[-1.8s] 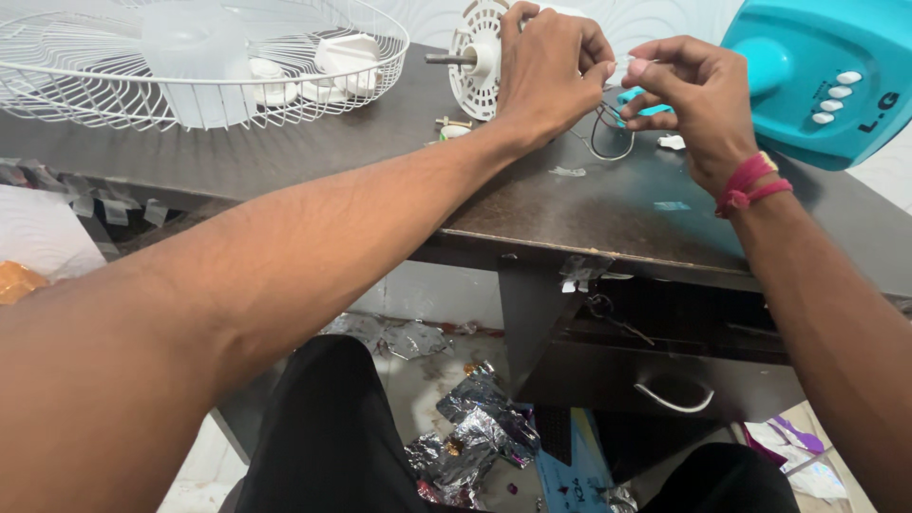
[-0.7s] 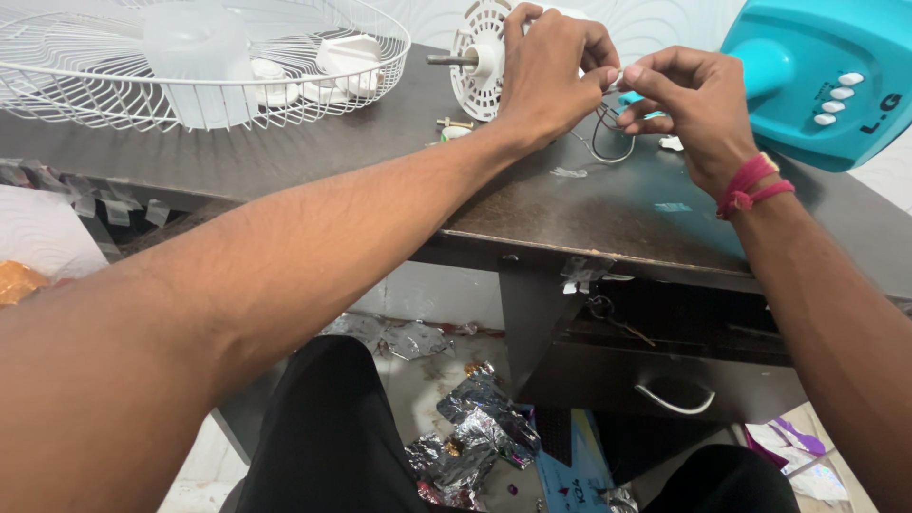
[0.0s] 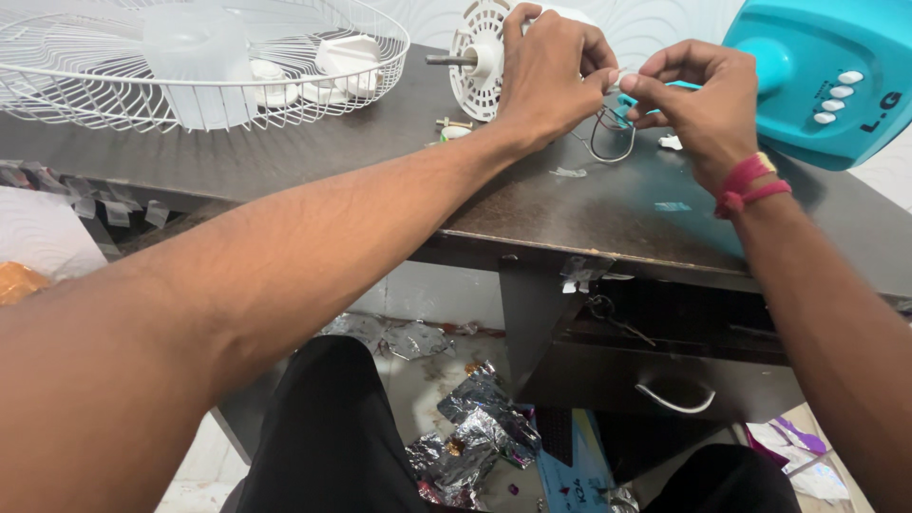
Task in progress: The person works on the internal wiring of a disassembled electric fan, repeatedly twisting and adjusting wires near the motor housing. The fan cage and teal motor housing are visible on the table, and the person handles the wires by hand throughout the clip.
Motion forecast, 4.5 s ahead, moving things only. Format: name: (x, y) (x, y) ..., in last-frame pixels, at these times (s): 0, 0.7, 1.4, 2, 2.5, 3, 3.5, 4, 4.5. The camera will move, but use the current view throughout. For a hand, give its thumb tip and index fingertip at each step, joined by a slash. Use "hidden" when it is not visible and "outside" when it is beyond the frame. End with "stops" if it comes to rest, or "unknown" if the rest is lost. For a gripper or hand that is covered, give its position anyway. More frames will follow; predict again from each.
left hand: (616, 75)/(607, 75) (615, 81)/(608, 87) (615, 78)/(610, 77) (614, 73)/(609, 74) (612, 72)/(608, 71) (615, 75)/(609, 77) (611, 65)/(606, 61) (608, 95)/(599, 89) (612, 95)/(597, 93)
right hand: (626, 79)/(642, 76) (631, 76)/(625, 79) (625, 70)/(627, 73) (625, 78)/(628, 66) (629, 71)/(634, 67) (630, 70)/(626, 74) (664, 86)/(656, 53) (613, 115)/(614, 106) (623, 89)/(624, 94)

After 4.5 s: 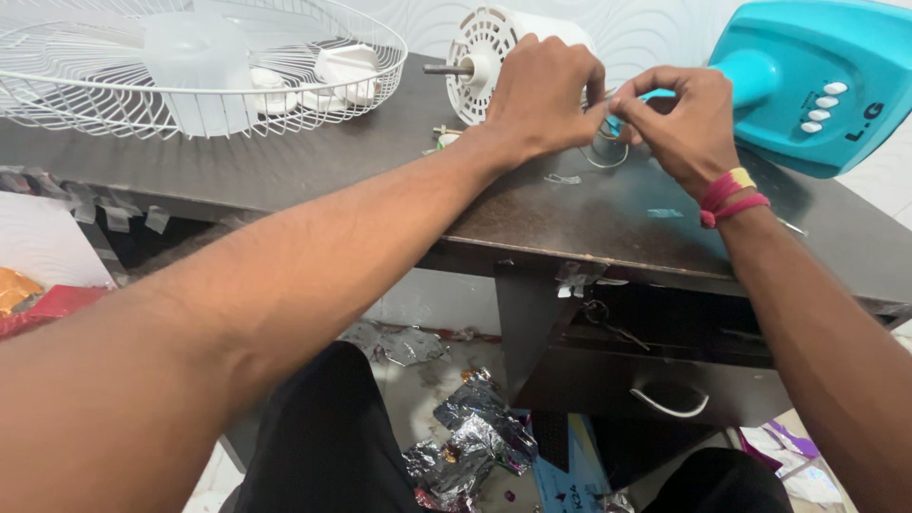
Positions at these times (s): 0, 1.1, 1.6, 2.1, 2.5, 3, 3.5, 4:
thin fan wires: (606, 137) (604, 124) (602, 123) (601, 125) (600, 124) (603, 132) (599, 124) (588, 127)
left hand: (606, 104)/(592, 102) (601, 78)/(598, 74) (603, 82)/(598, 78) (604, 83)/(595, 82) (602, 86)/(594, 86) (608, 123)/(595, 94) (597, 83)/(591, 81) (590, 73)/(589, 67)
right hand: (617, 98)/(618, 103) (623, 73)/(615, 70) (627, 72)/(617, 81) (615, 88)/(614, 82) (614, 90)/(614, 87) (616, 85)/(614, 92) (615, 82)/(608, 73) (609, 118)/(609, 125)

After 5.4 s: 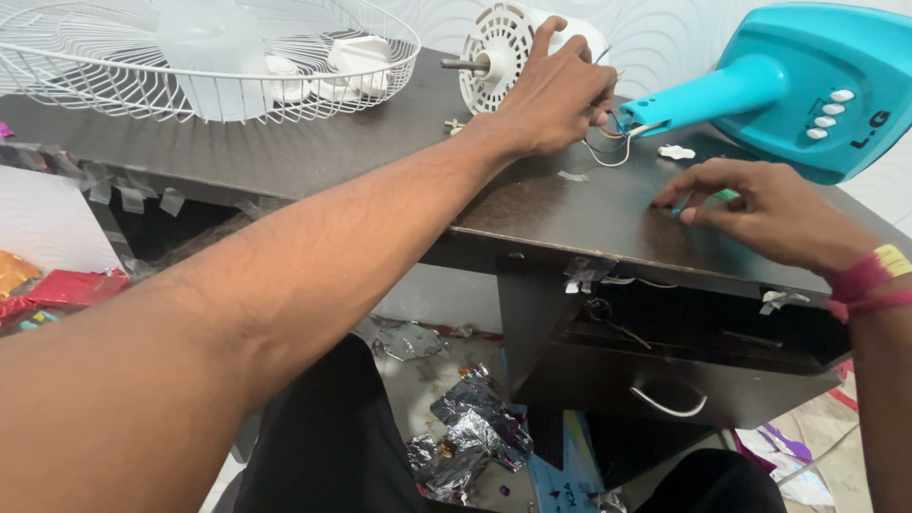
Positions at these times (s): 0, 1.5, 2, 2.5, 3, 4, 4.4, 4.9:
clear tape strip: (573, 175) (573, 179) (598, 136) (627, 84) (622, 74) hidden hidden hidden
left hand: (602, 121)/(595, 112) (603, 121)/(606, 119) (611, 114)/(613, 114) (611, 85)/(609, 78) (620, 66)/(611, 45) (634, 80)/(613, 68) (623, 66)/(613, 67) (619, 59)/(609, 60)
right hand: (678, 213)/(666, 203) (596, 169)/(594, 174) (699, 86)/(699, 87) (644, 77)/(654, 37) (640, 71)/(641, 52) (627, 75)/(631, 65) (632, 72)/(634, 59) (633, 67)/(620, 85)

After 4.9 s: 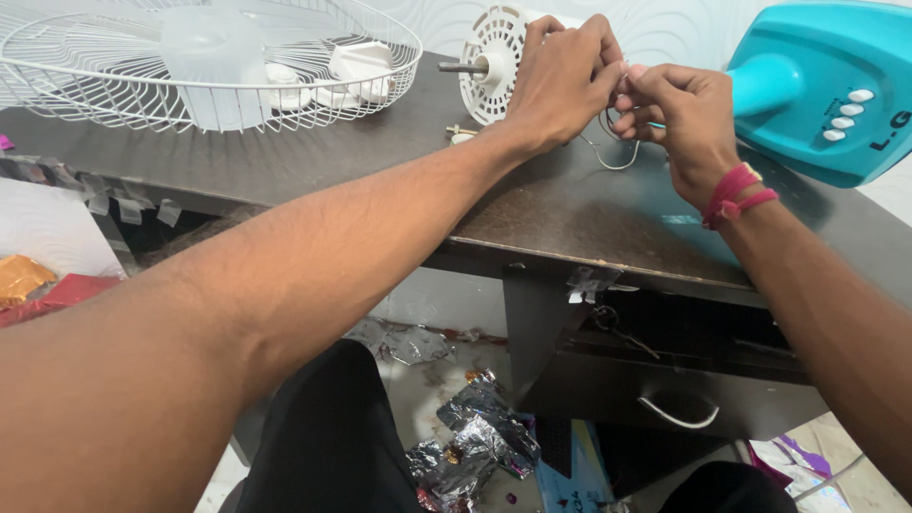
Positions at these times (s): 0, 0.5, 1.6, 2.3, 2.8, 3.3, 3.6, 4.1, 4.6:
left hand: (620, 62)/(610, 63) (619, 61)/(610, 54) (615, 68)/(618, 67) (619, 90)/(612, 91) (622, 98)/(611, 84) (619, 98)/(617, 74) (617, 107)/(617, 99) (620, 106)/(609, 100) (624, 97)/(613, 105)
right hand: (635, 70)/(622, 89) (649, 72)/(629, 72) (627, 70)/(619, 75) (641, 83)/(627, 94) (634, 86)/(623, 96) (640, 75)/(625, 80) (649, 72)/(640, 79) (632, 85)/(625, 90) (637, 81)/(630, 83)

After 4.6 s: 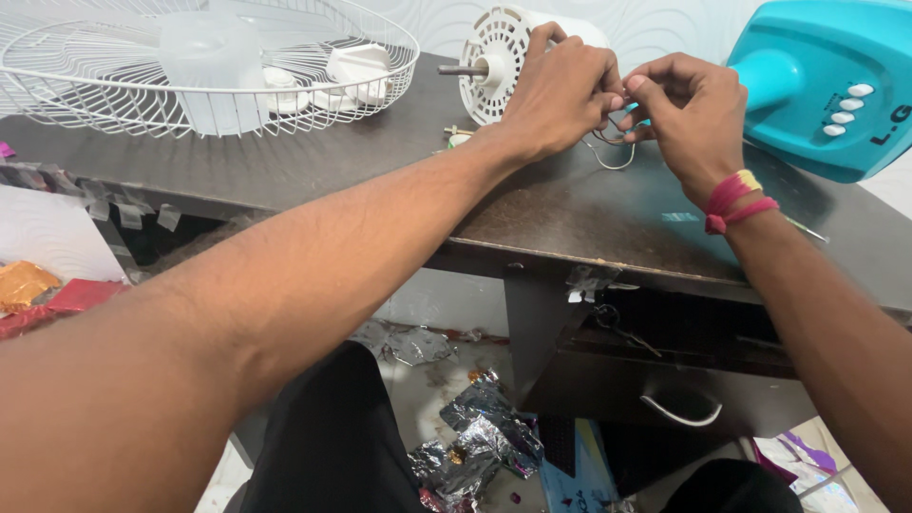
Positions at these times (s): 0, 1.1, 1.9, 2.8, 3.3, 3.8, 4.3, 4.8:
left hand: (622, 94)/(610, 103) (619, 86)/(610, 96) (619, 86)/(619, 50) (616, 87)/(616, 75) (615, 88)/(613, 71) (614, 124)/(608, 75) (617, 94)/(606, 87) (614, 84)/(607, 62)
right hand: (634, 77)/(627, 80) (649, 66)/(629, 84) (636, 83)/(629, 90) (639, 82)/(618, 93) (623, 87)/(612, 86) (633, 94)/(623, 89) (633, 93)/(615, 92) (625, 95)/(614, 87)

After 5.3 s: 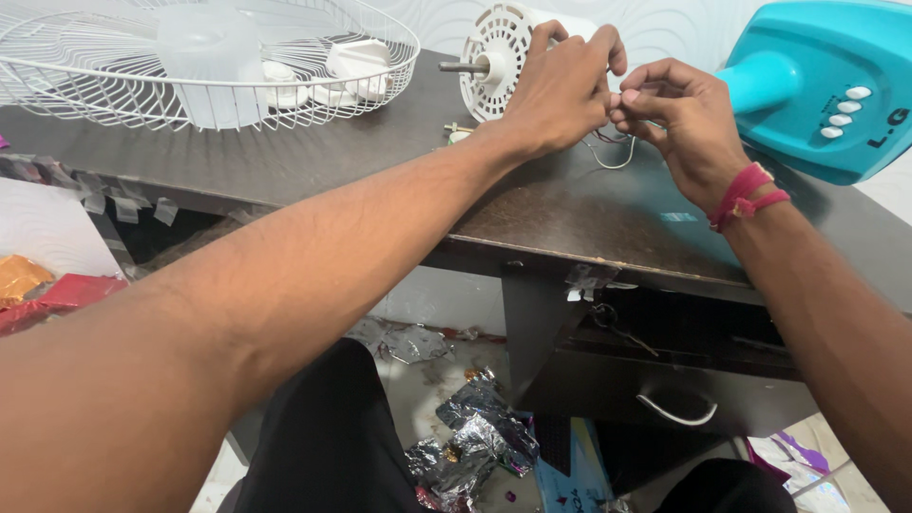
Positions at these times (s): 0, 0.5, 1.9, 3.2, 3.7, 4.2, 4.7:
left hand: (617, 99)/(615, 66) (615, 101)/(608, 97) (624, 90)/(616, 92) (617, 100)/(606, 96) stops
right hand: (626, 92)/(626, 87) (628, 100)/(624, 89) (630, 89)/(665, 87) (629, 84)/(625, 86) (687, 55)/(651, 68) (632, 91)/(631, 90) (643, 88)/(650, 89)

